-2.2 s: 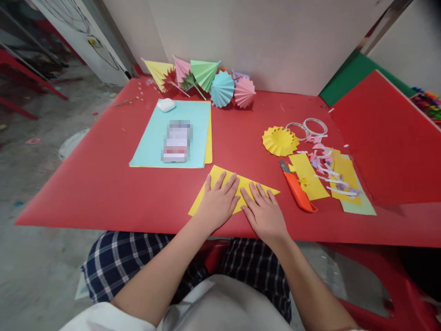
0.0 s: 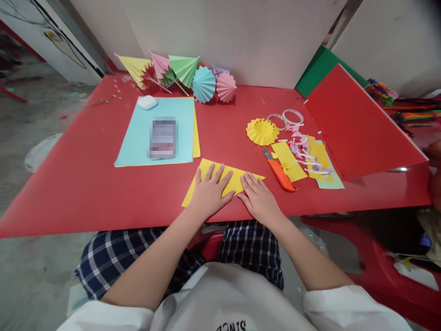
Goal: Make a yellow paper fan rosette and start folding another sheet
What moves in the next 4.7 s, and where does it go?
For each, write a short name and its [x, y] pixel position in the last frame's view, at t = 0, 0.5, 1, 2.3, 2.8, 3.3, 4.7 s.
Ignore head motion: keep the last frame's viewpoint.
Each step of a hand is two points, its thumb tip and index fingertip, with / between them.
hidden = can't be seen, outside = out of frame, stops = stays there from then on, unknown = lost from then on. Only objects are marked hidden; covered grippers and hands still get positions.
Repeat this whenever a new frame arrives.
right hand: [239, 194]/[241, 177] [258, 191]/[259, 178] [242, 193]/[233, 180] [254, 194]/[246, 188] [270, 183]/[266, 179] [253, 169]/[245, 156] [233, 169]/[222, 163]

